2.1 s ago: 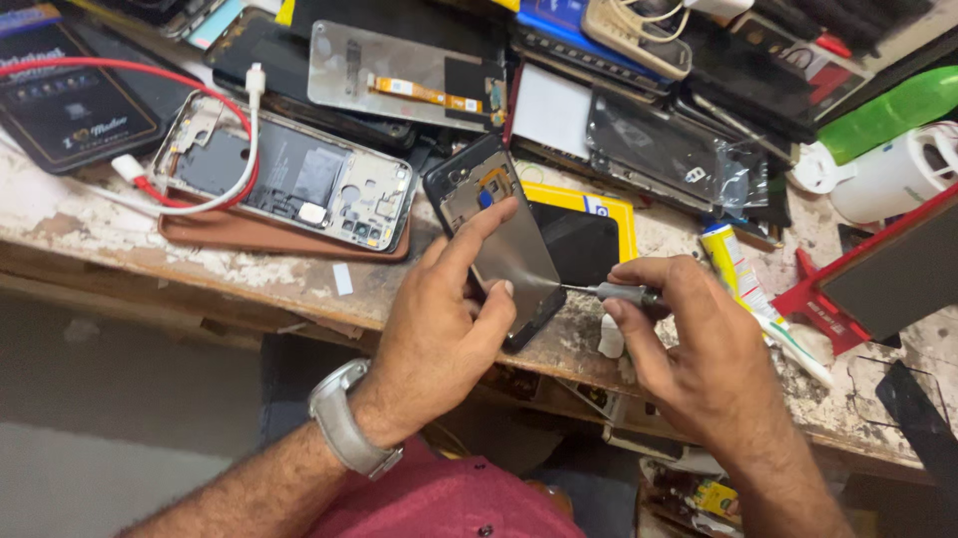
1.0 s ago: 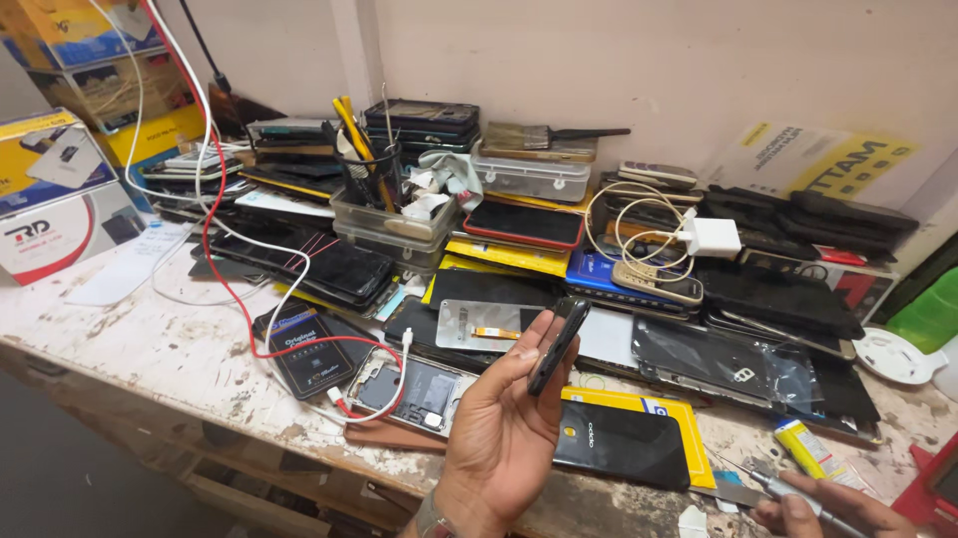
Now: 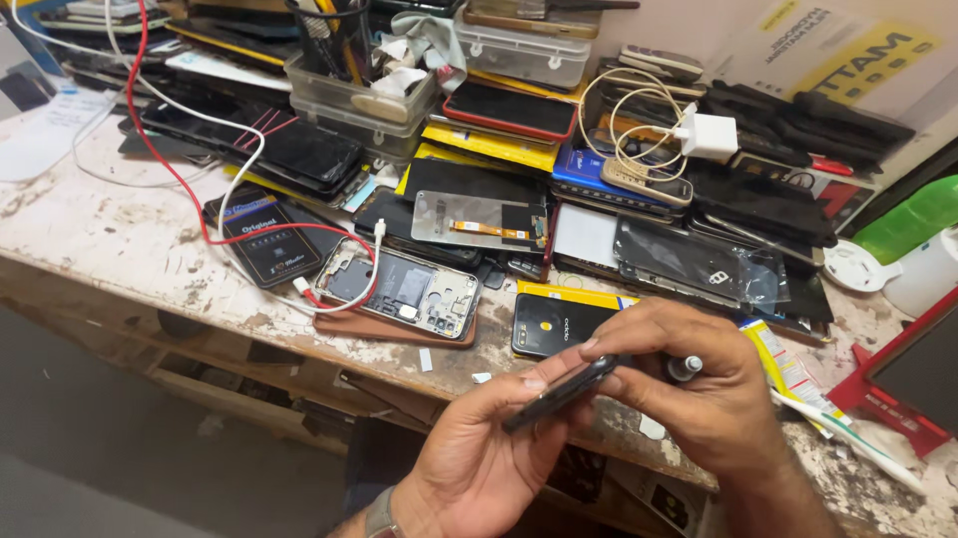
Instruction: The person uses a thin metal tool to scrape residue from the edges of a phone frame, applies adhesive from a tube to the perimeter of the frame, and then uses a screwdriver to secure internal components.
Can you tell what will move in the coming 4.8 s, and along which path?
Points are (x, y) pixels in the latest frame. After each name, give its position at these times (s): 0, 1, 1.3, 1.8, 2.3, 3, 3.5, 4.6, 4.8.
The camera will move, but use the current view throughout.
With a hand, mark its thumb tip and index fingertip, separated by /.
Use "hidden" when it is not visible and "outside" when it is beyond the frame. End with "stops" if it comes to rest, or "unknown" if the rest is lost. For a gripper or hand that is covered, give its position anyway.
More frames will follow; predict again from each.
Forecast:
black phone frame with screen: (560, 395) (550, 400) (547, 405) (544, 415) (488, 412) (460, 405) (509, 448) (422, 333) (450, 348)
thin silver screwdriver: (683, 366) (666, 415) (673, 411) (664, 411) (607, 462) (592, 469) (633, 404) (553, 336) (551, 331)
left hand: (535, 381)/(588, 351) (539, 391)/(545, 358) (536, 392)/(543, 360) (543, 402)/(552, 370) (443, 360)/(448, 340) (428, 367)/(428, 335) (459, 474)/(479, 453) (406, 345)/(426, 319) (428, 360)/(448, 332)
right hand: (599, 382)/(596, 349) (596, 397)/(610, 364) (600, 388)/(611, 360) (592, 384)/(599, 358) (532, 458)/(539, 420) (528, 464)/(527, 445) (578, 399)/(583, 391) (510, 339)/(511, 323) (508, 326)/(506, 317)

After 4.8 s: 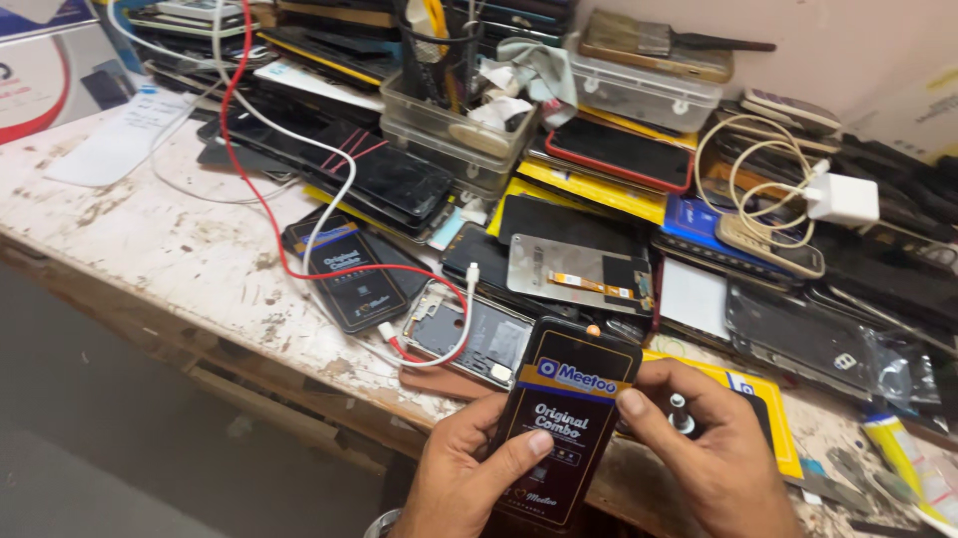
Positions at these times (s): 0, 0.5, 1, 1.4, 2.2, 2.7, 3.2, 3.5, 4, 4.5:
black phone frame with screen: (560, 423) (586, 456) (609, 477) (629, 495) (630, 530) (627, 534) (625, 513) (660, 468) (608, 450) (605, 477)
thin silver screwdriver: (680, 415) (706, 452) (728, 470) (750, 458) (732, 491) (733, 497) outside outside (561, 514) (814, 446)
left hand: (543, 442)/(559, 406) (581, 453)/(597, 415) (598, 476)/(618, 436) (627, 507)/(638, 474) (628, 522)/(631, 488) (631, 529)/(636, 497) (622, 495)/(635, 470) (644, 487)/(610, 423) (541, 430)/(646, 425) (598, 456)/(611, 416)
right hand: (626, 403)/(619, 388) (645, 432)/(646, 431) (671, 454)/(668, 449) (687, 446)/(670, 431) (670, 472)/(661, 463) (672, 478)/(667, 471) outside/(661, 508) outside/(710, 527) (586, 534)/(594, 469) (819, 463)/(821, 427)

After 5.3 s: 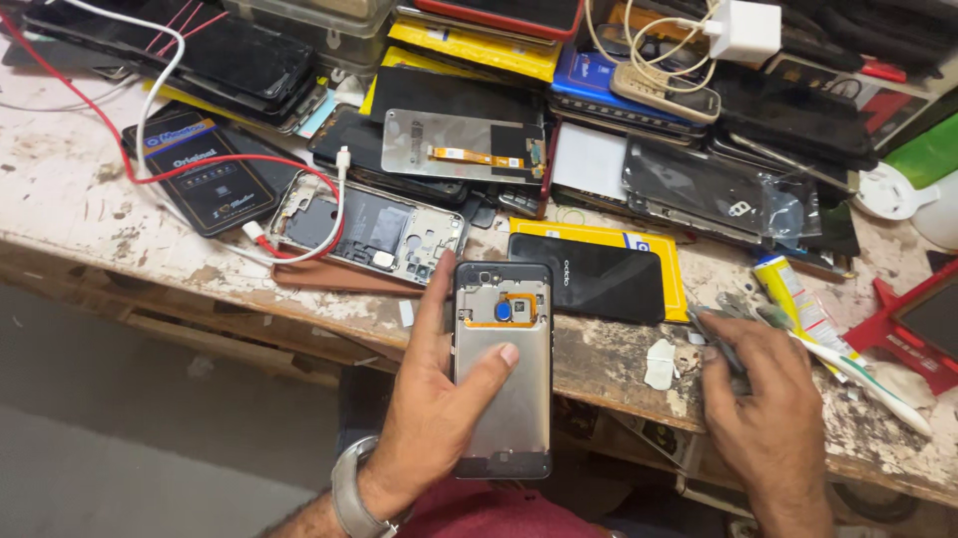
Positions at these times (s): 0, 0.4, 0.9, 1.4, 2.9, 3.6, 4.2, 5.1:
black phone frame with screen: (503, 371) (507, 356) (522, 356) (511, 354) (520, 371) (527, 352) (535, 332) (539, 381)
thin silver screwdriver: (724, 348) (709, 313) stops
yellow and white glue tube: (799, 308) (799, 308) (792, 284) (755, 296) (651, 347) (770, 327) (874, 309) (705, 354)
small blue cap with pin: (753, 253) (753, 253) (753, 253) (686, 261) (540, 347) (550, 336) (560, 325) (561, 388)
left hand: (503, 352)/(452, 255) (509, 343)/(469, 244) (527, 338)/(507, 249) (515, 335)/(500, 252) (535, 351)/(539, 343) (549, 229)/(543, 225) (546, 332)/(548, 335) (565, 396)/(557, 389)
right hand: (714, 355)/(712, 317) (794, 309)/(826, 280) (794, 306)/(813, 282) (774, 308)/(786, 279) (758, 322)/(710, 320) (851, 87)/(775, 110) (861, 281)/(815, 285) (697, 327)/(691, 329)

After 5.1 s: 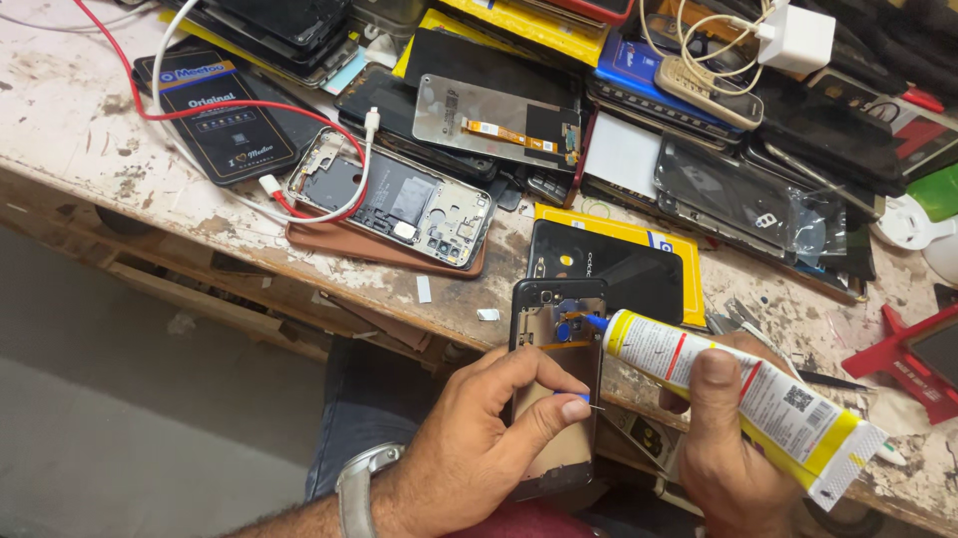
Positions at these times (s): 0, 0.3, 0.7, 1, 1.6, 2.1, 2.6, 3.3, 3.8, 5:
black phone frame with screen: (554, 389) (554, 387) (551, 383) (549, 381) (550, 381) (550, 382) (548, 381) (538, 362) stops
yellow and white glue tube: (737, 392) (741, 394) (741, 395) (742, 398) (732, 413) (706, 417) (738, 413) (763, 431) (761, 431) (737, 417)
small blue cap with pin: (578, 399) (576, 397) (575, 394) (573, 392) (575, 395) (575, 401) (573, 399) (561, 374) stops
left hand: (579, 406)/(570, 398) (575, 406)/(569, 399) (572, 400)/(566, 394) (568, 398)/(564, 394) (571, 401)/(568, 392) (572, 409)/(565, 400) (568, 405)/(564, 396) (558, 381)/(557, 367) (560, 385)/(559, 370) (562, 389)/(561, 376)
right hand: (712, 355)/(704, 355) (718, 358)/(706, 356) (715, 362)/(715, 355) (717, 367)/(716, 359) (704, 376)/(698, 368) (677, 378)/(660, 387) (715, 376)/(710, 366) (772, 406)/(715, 396) (765, 404)/(702, 398) (754, 388)/(697, 379)

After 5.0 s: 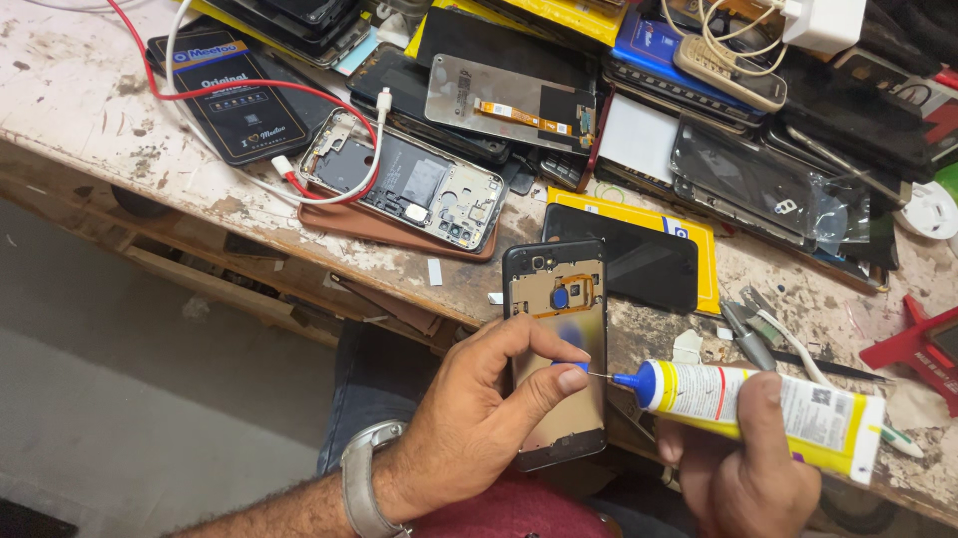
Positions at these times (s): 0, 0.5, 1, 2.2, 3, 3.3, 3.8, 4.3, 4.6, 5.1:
black phone frame with screen: (555, 354) (557, 356) (553, 354) (551, 355) (568, 371) (570, 369) (566, 358) (558, 345) (551, 336) (544, 320)
yellow and white glue tube: (756, 409) (708, 390) (736, 398) (744, 408) (774, 342) (778, 356) (763, 366) (752, 375) (746, 388) (742, 401)
small blue cap with pin: (579, 368) (579, 368) (576, 363) (575, 366) (570, 378) (571, 374) (566, 360) (559, 345) (555, 336) (546, 320)
left hand: (575, 377)/(574, 364) (577, 378)/(574, 363) (574, 374)/(569, 357) (575, 377)/(568, 358) (559, 383)/(561, 374) (559, 378)/(562, 366) (553, 364)/(557, 355) (545, 349)/(552, 344) (541, 341)/(544, 335) (534, 322)/(539, 321)
right hand: (775, 381)/(715, 369) (729, 359)/(662, 377) (763, 372)/(691, 366) (765, 381)/(703, 370) (772, 311)/(741, 307) (777, 322)/(741, 322) (767, 335)/(734, 327) (751, 348)/(732, 337) (747, 356)/(733, 341) (746, 372)/(736, 355)

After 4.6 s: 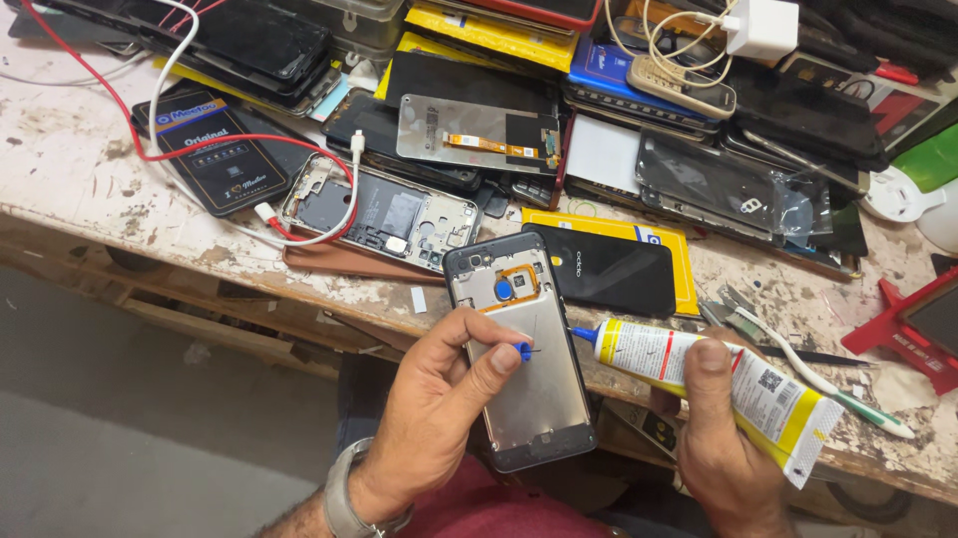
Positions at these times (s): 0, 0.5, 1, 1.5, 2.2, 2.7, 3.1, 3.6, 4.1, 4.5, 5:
black phone frame with screen: (519, 351) (510, 337) (497, 316) (491, 307) (482, 301) (480, 304) (488, 319) (508, 350) (520, 362) (534, 382) (541, 392)
yellow and white glue tube: (708, 381) (706, 394) (714, 421) (705, 437) (647, 444) (630, 433) (620, 422) (618, 410) (626, 402) (625, 377) (612, 353)
small blue cap with pin: (522, 351) (511, 337) (501, 316) (497, 310) (498, 311) (501, 316) (505, 327) (496, 345) (497, 367) (512, 397) (524, 413)
left hand: (510, 357)/(514, 351) (499, 340)/(506, 339) (484, 321)/(492, 319) (478, 315)/(487, 313) (476, 315)/(489, 313) (482, 321)/(491, 313) (484, 329)/(496, 327) (471, 341)/(486, 345) (474, 360)/(489, 364) (489, 386)/(505, 391) (500, 400)/(511, 407)
right hand: (704, 350)/(692, 338) (706, 365)/(697, 351) (707, 388)/(696, 377) (697, 405)/(690, 400) (633, 411)/(620, 435) (621, 402)/(605, 412) (608, 388)/(600, 409) (606, 375)/(597, 402) (608, 368)/(596, 394) (610, 347)/(596, 371) (600, 316)/(592, 346)

